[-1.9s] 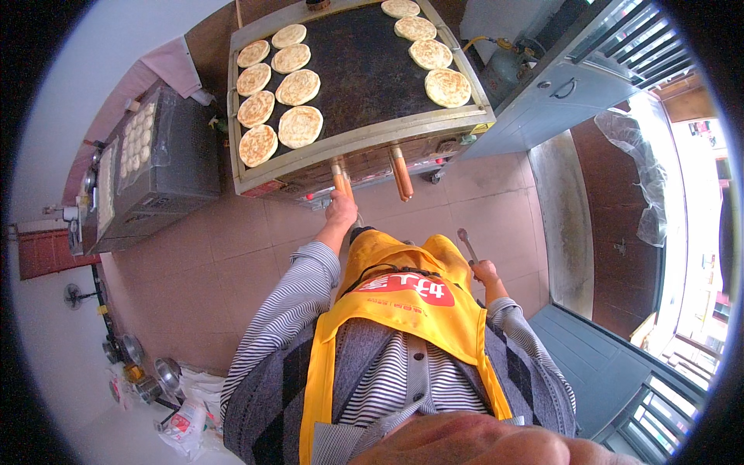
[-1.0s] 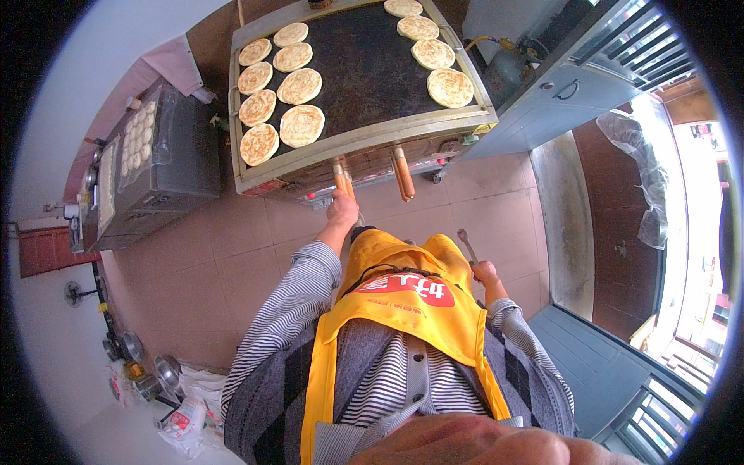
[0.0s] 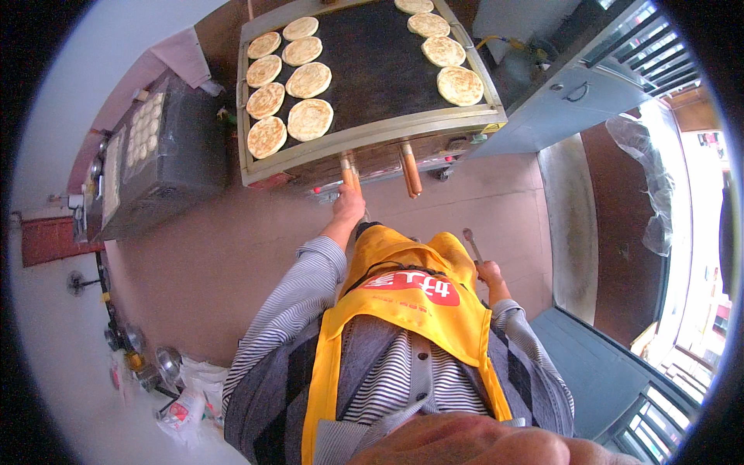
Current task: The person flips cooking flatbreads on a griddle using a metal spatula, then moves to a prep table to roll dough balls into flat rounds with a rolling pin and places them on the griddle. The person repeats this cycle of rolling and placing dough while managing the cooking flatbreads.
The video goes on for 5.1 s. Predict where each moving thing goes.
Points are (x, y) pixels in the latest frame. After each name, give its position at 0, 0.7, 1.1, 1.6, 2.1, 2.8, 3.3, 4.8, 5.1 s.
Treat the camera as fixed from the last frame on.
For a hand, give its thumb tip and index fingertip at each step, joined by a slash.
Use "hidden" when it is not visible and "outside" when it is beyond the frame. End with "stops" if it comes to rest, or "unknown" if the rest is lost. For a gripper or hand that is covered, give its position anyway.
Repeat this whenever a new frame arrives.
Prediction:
metal tongs: (474, 246) (534, 187) (365, 122) (341, 109) (367, 110) (420, 173) (405, 183) (304, 142) (299, 151)
round browned flatbread: (266, 137) (266, 137) (266, 137) (266, 137) (266, 137) (266, 137) (266, 137) (262, 130) (283, 143)
left hand: (362, 199)/(342, 191) (356, 207)/(344, 201) (314, 153)/(305, 147) (317, 128)/(304, 118) (312, 124)/(306, 113) (311, 178)/(302, 168) (323, 309)/(321, 310) (258, 137)/(248, 131) (289, 182)/(282, 179)
right hand: (471, 266)/(479, 274) (518, 222)/(513, 211) (377, 154)/(380, 129) (346, 141)/(357, 132) (382, 122)/(385, 124) (445, 180)/(446, 173) (409, 181)/(425, 177) (317, 147)/(322, 167) (313, 159)/(319, 172)

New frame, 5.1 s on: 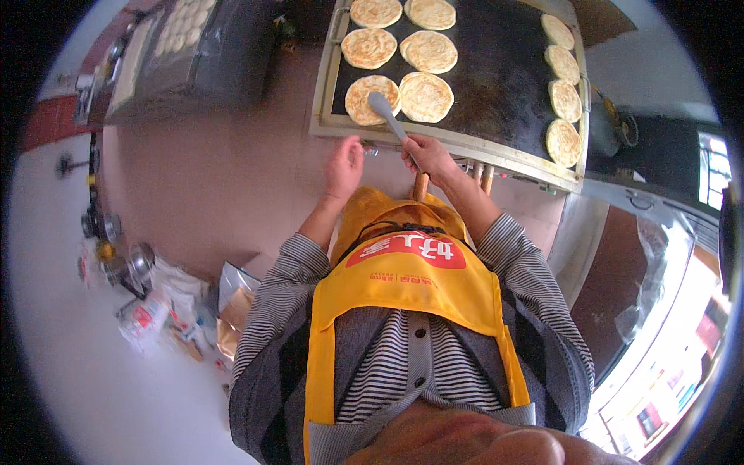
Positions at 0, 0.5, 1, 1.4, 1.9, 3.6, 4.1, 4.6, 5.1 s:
metal tongs: (392, 122) (439, 165) (444, 191) (390, 98) (405, 121) (389, 87) (379, 94) (374, 48) (370, 50)
round browned flatbread: (372, 100) (407, 141) (418, 145) hidden hidden hidden hidden hidden hidden
round browned flatbread: (369, 48) (369, 48) (369, 48) (369, 48) (364, 91) (418, 162) stops
round browned flatbread: (375, 10) (375, 10) (375, 10) (375, 10) (375, 10) (365, 56) (363, 58) (382, 22) (358, 20)
oven rack drawer with wooden handle: (422, 177) (423, 173) (408, 224) stops
left hand: (366, 149)/(357, 140) (429, 202)/(417, 194) (409, 280)/(402, 274) (408, 273)/(401, 269) (409, 276)/(401, 272) (409, 278)/(401, 274) (408, 276)/(402, 271) (409, 277)/(400, 270) (411, 281)/(404, 279)
right hand: (404, 139)/(404, 154) (458, 184)/(459, 197) (448, 193)/(446, 207) (393, 98)/(390, 110) (416, 130)/(412, 140) (394, 86)/(389, 94) (380, 93)/(374, 103) (373, 46)/(367, 52) (370, 49)/(362, 56)

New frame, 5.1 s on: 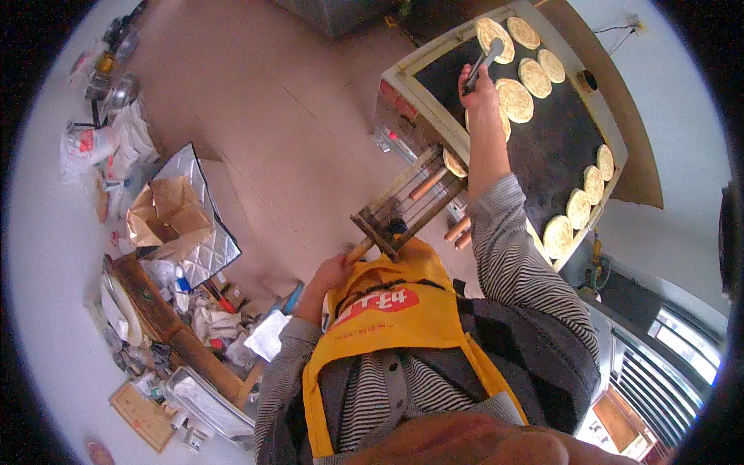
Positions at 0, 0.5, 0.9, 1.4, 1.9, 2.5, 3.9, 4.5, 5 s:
metal tongs: (481, 65) (443, 225) (433, 227) (522, 60) (527, 54) (451, 218) (497, 159) (524, 141) (532, 102)
round browned flatbread: (494, 41) (422, 194) (444, 172) (444, 172) (444, 172) hidden hidden hidden hidden
round browned flatbread: (523, 33) (523, 33) (523, 33) (523, 33) (533, 23) (429, 193) hidden hidden hidden
round pale flatbread: (500, 126) (500, 126) (500, 126) (500, 126) (500, 126) (500, 126) (497, 126) (455, 81) (455, 81)
round pale flatbread: (515, 100) (515, 100) (515, 100) (515, 100) (515, 100) (515, 100) (515, 100) (520, 102) (485, 59)
oven rack drawer with wooden handle: (393, 214) (388, 224) (392, 221) (395, 217) (391, 221) (388, 227) (456, 171) (442, 161) (442, 161)
left hand: (353, 267)/(346, 261) (359, 260)/(352, 253) (359, 257)/(352, 251) (353, 266)/(347, 260) (352, 270)/(346, 265) (359, 250)/(354, 248) (434, 188)/(425, 189) (260, 193)/(262, 186) (271, 147)/(272, 152)
right hand: (482, 64)/(472, 64) (448, 234)/(441, 242) (443, 234)/(438, 245) (521, 55)/(513, 56) (526, 59)/(518, 59) (453, 252)/(455, 241) (491, 184)/(501, 194) (518, 150)/(521, 168) (522, 109)/(535, 127)

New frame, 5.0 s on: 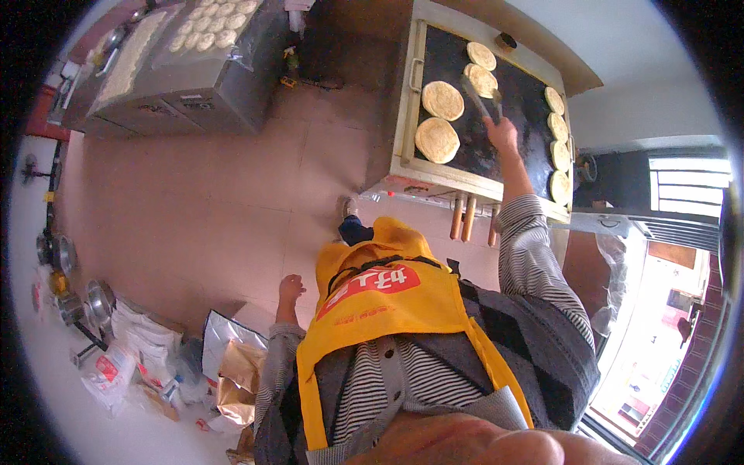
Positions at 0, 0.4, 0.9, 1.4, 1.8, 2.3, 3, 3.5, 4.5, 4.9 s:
metal tongs: (485, 103) (484, 96) (493, 69) (462, 77) (460, 56) (452, 55) (492, 244) (458, 226) hidden hidden
round pale flatbread: (481, 80) (463, 75) (447, 70) stops
round pale flatbread: (481, 56) (481, 56) (481, 57) (442, 41) (442, 41) (453, 48) stops
left hand: (300, 276)/(302, 278) (285, 283)/(283, 283) (259, 245)/(260, 245) (259, 264)/(258, 262) (253, 238)/(254, 242) (258, 255)/(258, 256) (249, 200)/(249, 205) (243, 215)/(242, 219) (202, 202)/(205, 203) (157, 173)/(160, 173)
right hand: (483, 117)/(497, 121) (488, 111)/(495, 114) (491, 79)/(499, 92) (470, 88)/(480, 89) (461, 66)/(476, 71) (454, 65)/(469, 71) (504, 260)/(507, 264) (465, 234)/(476, 240) (270, 102)/(274, 102) (244, 67)/(259, 57)

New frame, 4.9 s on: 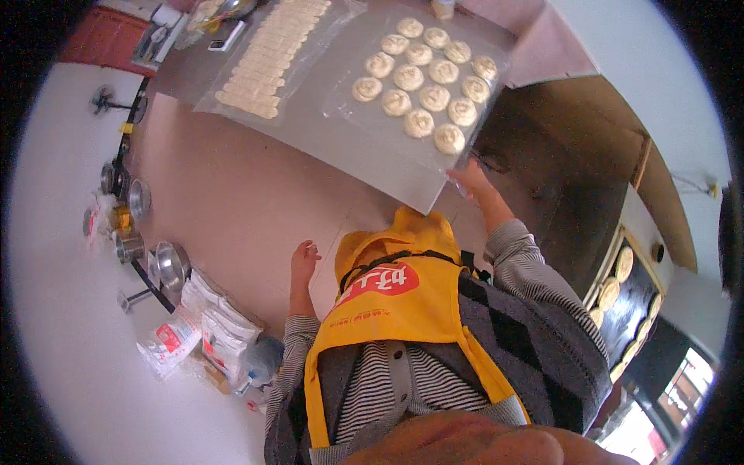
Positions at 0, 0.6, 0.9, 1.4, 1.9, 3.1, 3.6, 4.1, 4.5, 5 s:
clear plastic sheet: (421, 87) (428, 83) (404, 43) (334, 66) (269, 159) (202, 346) hidden hidden hidden hidden
left hand: (312, 246)/(312, 241) (340, 133)/(339, 117) (365, 93)/(355, 61) (295, 86)/(303, 76) (223, 193)/(219, 181) (195, 359)/(195, 358) (206, 346)/(206, 349) (201, 301)/(204, 300) (205, 260)/(206, 255) (231, 209)/(232, 208)
right hand: (449, 168)/(465, 157) (494, 124)/(501, 121) (359, 62)/(363, 50) (351, 89)/(358, 61) (252, 176)/(244, 171) (176, 256)/(175, 255) (196, 275)/(197, 266) (223, 286)/(226, 276) (260, 273)/(266, 264) (291, 258)/(299, 251)

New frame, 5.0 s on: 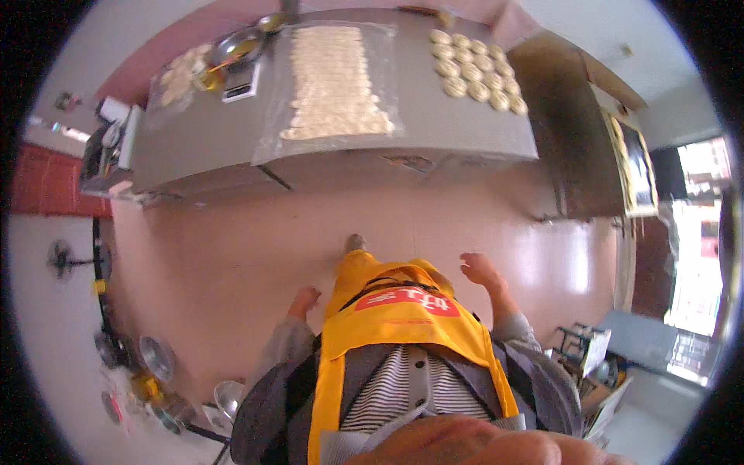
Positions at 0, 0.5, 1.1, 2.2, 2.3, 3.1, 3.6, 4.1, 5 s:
tapered wooden rolling pin: hidden hidden hidden (212, 118) (213, 136) (421, 95) (396, 89) stops
oil bottle with white lid: (207, 78) (207, 78) (207, 78) (207, 78) (207, 78) (207, 78) (177, 103) (314, 71) (480, 123)
left hand: (320, 292)/(319, 292) (357, 174)/(359, 178) (233, 99)/(230, 103) (205, 134)/(209, 140) (204, 154)/(210, 159) (199, 109)/(187, 112) (169, 112)/(170, 116) (292, 90)/(296, 96) (395, 123)/(393, 122)
right hand: (462, 265)/(461, 255) (470, 231)/(468, 223) (467, 159)/(463, 151) (413, 152)/(410, 146) (395, 136)/(389, 129) (417, 100)/(424, 94) (405, 99)/(415, 94) (363, 94)/(358, 92) (490, 118)/(482, 133)

